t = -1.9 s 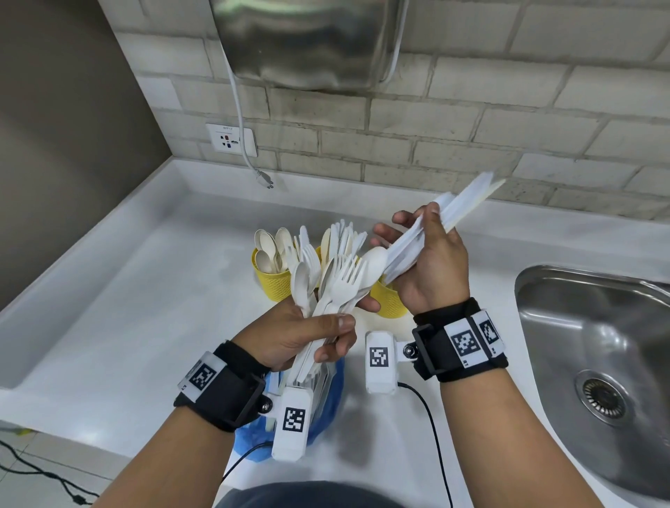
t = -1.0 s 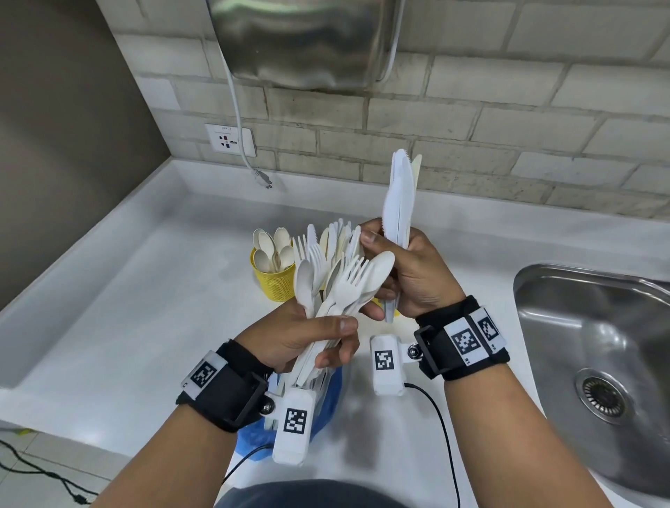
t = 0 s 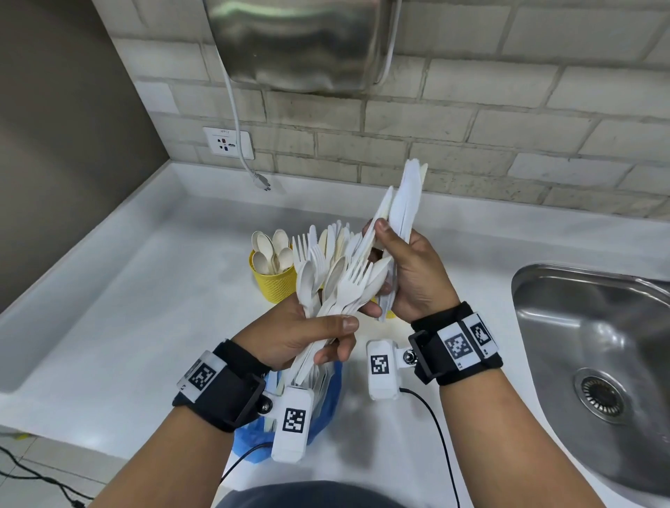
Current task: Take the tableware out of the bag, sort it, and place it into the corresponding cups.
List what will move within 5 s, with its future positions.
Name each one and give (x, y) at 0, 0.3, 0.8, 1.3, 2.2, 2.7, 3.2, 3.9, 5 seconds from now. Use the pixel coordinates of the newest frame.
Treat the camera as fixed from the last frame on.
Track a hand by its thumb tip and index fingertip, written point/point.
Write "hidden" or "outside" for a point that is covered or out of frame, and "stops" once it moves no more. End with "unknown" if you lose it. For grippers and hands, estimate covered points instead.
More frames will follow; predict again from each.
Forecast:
bunch of white plastic knives: (402, 225) (419, 231) (431, 231) (439, 216) (396, 246) (402, 244) (397, 238) (344, 252) (380, 277)
bunch of white plastic forks and spoons: (329, 305) (327, 305) (315, 296) (311, 283) (306, 287) (303, 290) (297, 286) (288, 278) (243, 296)
left hand: (359, 319)/(370, 310) (357, 319)/(373, 308) (344, 305)/(359, 294) (338, 282)/(344, 290) (339, 287)/(347, 293) (337, 285)/(346, 291) (327, 287)/(332, 290) (282, 299)/(290, 275) (245, 313)/(249, 299)
right hand: (376, 222)/(364, 239) (401, 216)/(390, 224) (419, 212)/(412, 206) (405, 196)/(408, 239) (350, 244)/(355, 278) (356, 241)/(362, 281) (349, 233)/(359, 275) (296, 272)/(294, 268) (348, 251)/(332, 262)

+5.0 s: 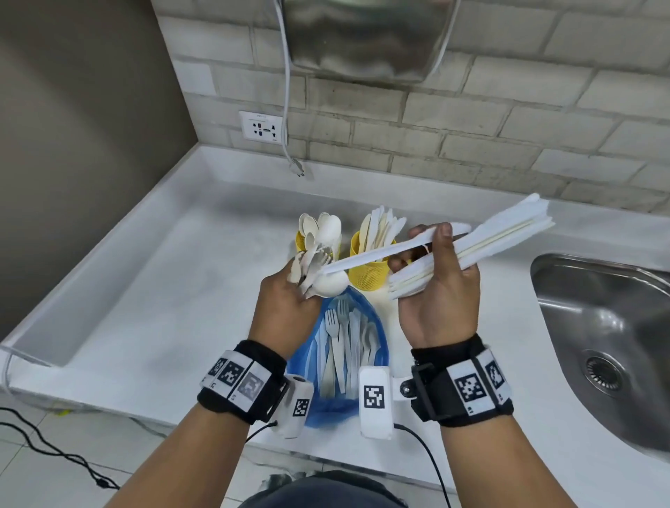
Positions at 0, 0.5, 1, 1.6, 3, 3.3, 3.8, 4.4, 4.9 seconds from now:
bunch of white plastic knives: (471, 248) (432, 264) (517, 190) (395, 216) (407, 194) (409, 193) (407, 198) (403, 196) (389, 205)
bunch of white plastic forks and spoons: (314, 270) (310, 274) (333, 273) (329, 255) (330, 250) (330, 252) (329, 250) (318, 236) (321, 255)
left hand: (316, 286)/(320, 273) (336, 271)/(347, 257) (329, 284)/(342, 253) (360, 253)/(362, 253) (349, 261)/(353, 251) (340, 266)/(341, 247) (324, 262)/(334, 242) (336, 243)/(340, 249) (341, 242)/(360, 258)
right hand: (437, 226)/(425, 234) (427, 233)/(420, 243) (469, 165)/(460, 204) (349, 220)/(359, 248) (367, 215)/(365, 203) (373, 213)/(370, 209) (367, 217)/(367, 209) (365, 218)/(369, 221) (351, 205)/(352, 242)

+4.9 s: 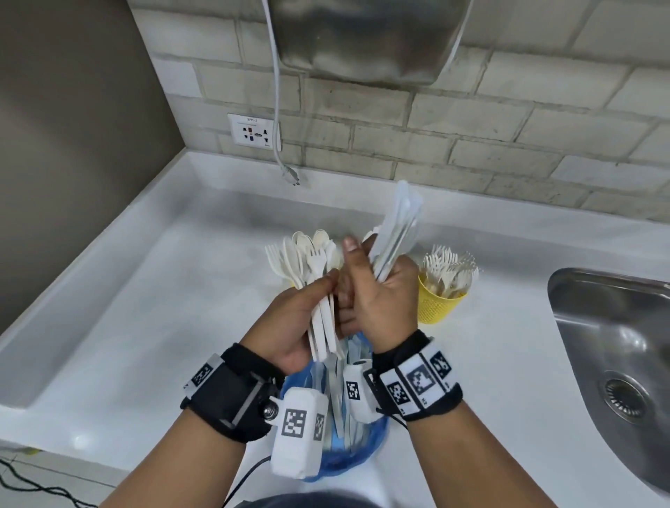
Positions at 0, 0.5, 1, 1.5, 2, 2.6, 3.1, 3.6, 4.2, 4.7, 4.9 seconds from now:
bunch of white plastic knives: (395, 238) (419, 258) (427, 227) (380, 245) (374, 239) hidden hidden hidden hidden hidden hidden
left hand: (338, 274)/(360, 290) (337, 278)/(348, 286) (334, 271)/(343, 276) (332, 271)/(342, 279) (333, 270)/(344, 282) (335, 270)/(345, 276) (339, 275)/(348, 285) (342, 276)/(355, 276) (347, 284)/(360, 277) (344, 279)/(364, 272) (340, 278)/(358, 267)
right hand: (349, 237)/(350, 280) (382, 262)/(374, 279) (400, 219)/(400, 256) (362, 250)/(376, 265) (363, 244)/(385, 238) (363, 226)/(372, 200) (349, 240)/(361, 219) (368, 238)/(347, 222) (360, 238)/(368, 244) (356, 232)/(360, 211) (353, 227)/(351, 217)

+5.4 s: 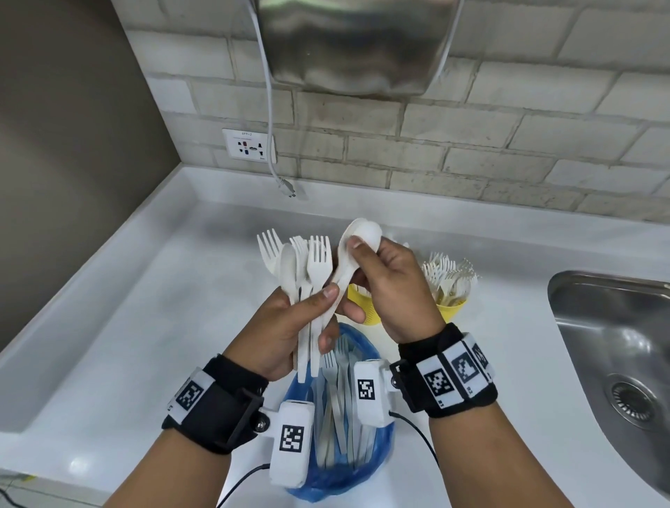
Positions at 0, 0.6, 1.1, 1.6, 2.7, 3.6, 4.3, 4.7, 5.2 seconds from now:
bunch of white plastic forks and spoons: (304, 293) (292, 277) (292, 269) (303, 275) (322, 292) (311, 288) (279, 277) (288, 276) (302, 280)
small bunch of white plastic spoons: (349, 262) (385, 258) (346, 270) (362, 264) (387, 268) (361, 265) (326, 260) hidden hidden
left hand: (335, 285)/(356, 270) (328, 275)/(338, 273) (312, 285)/(318, 299) (326, 295)/(335, 301) (362, 313)/(351, 293) (338, 299)/(323, 315) (311, 275)/(304, 290) (319, 275)/(335, 272) (334, 293)/(321, 318)
right hand: (354, 239)/(339, 260) (385, 226)/(380, 250) (294, 276)/(311, 279) (316, 263)/(325, 280) (351, 241)/(370, 259) (361, 239)/(364, 237) (319, 244)/(322, 232) (315, 269)/(313, 266) (345, 253)/(320, 234)

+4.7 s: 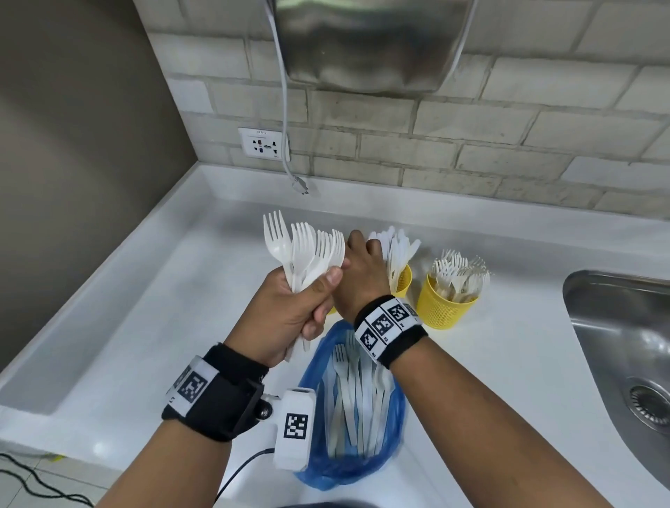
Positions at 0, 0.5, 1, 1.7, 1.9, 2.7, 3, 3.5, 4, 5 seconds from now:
bunch of white plastic forks and spoons: (303, 268) (315, 273) (321, 285) (327, 289) (329, 289) (310, 292) (285, 281) (311, 266) (372, 283) (447, 327)
white plastic spoon: hidden hidden hidden (334, 272) (337, 270) (380, 221) (356, 227) hidden hidden hidden
left hand: (333, 268)/(347, 265) (347, 286)/(334, 310) (350, 299)/(337, 309) (349, 308)/(338, 308) (347, 309)/(337, 307) (328, 308)/(318, 308) (314, 290)/(306, 287) (335, 276)/(336, 270) (401, 301)/(392, 287) (457, 309)/(464, 312)
right hand: (327, 264)/(325, 261) (357, 247)/(334, 228) (345, 262)/(330, 257) (357, 261)/(348, 259) (363, 259)/(357, 262) (428, 205)/(429, 188) (393, 209)/(388, 202) (341, 258)/(332, 244) (400, 283)/(402, 303) (490, 311)/(473, 315)

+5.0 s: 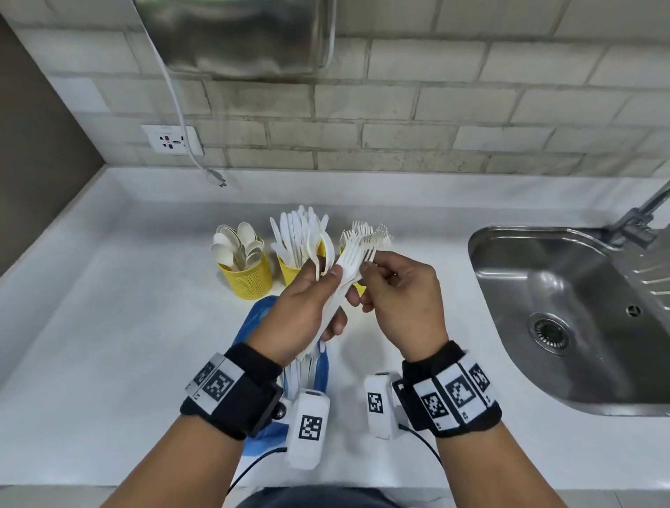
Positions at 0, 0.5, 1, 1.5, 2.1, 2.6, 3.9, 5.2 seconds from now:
bunch of white plastic forks and spoons: (334, 284) (349, 285) (370, 277) (384, 279) (383, 285) (383, 286) (391, 280) (369, 236)
left hand: (338, 266)/(350, 269) (357, 269)/(359, 267) (364, 279)/(358, 287) (387, 293)/(376, 280) (373, 281)/(382, 289) (385, 296)/(383, 273) (387, 300)/(391, 309) (304, 277)/(309, 265)
right hand: (369, 265)/(353, 270) (375, 264)/(370, 276) (382, 272)/(373, 256) (396, 282)/(390, 288) (404, 275)/(396, 277) (400, 281)/(386, 270) (382, 267)/(385, 276) (358, 240)/(378, 226)

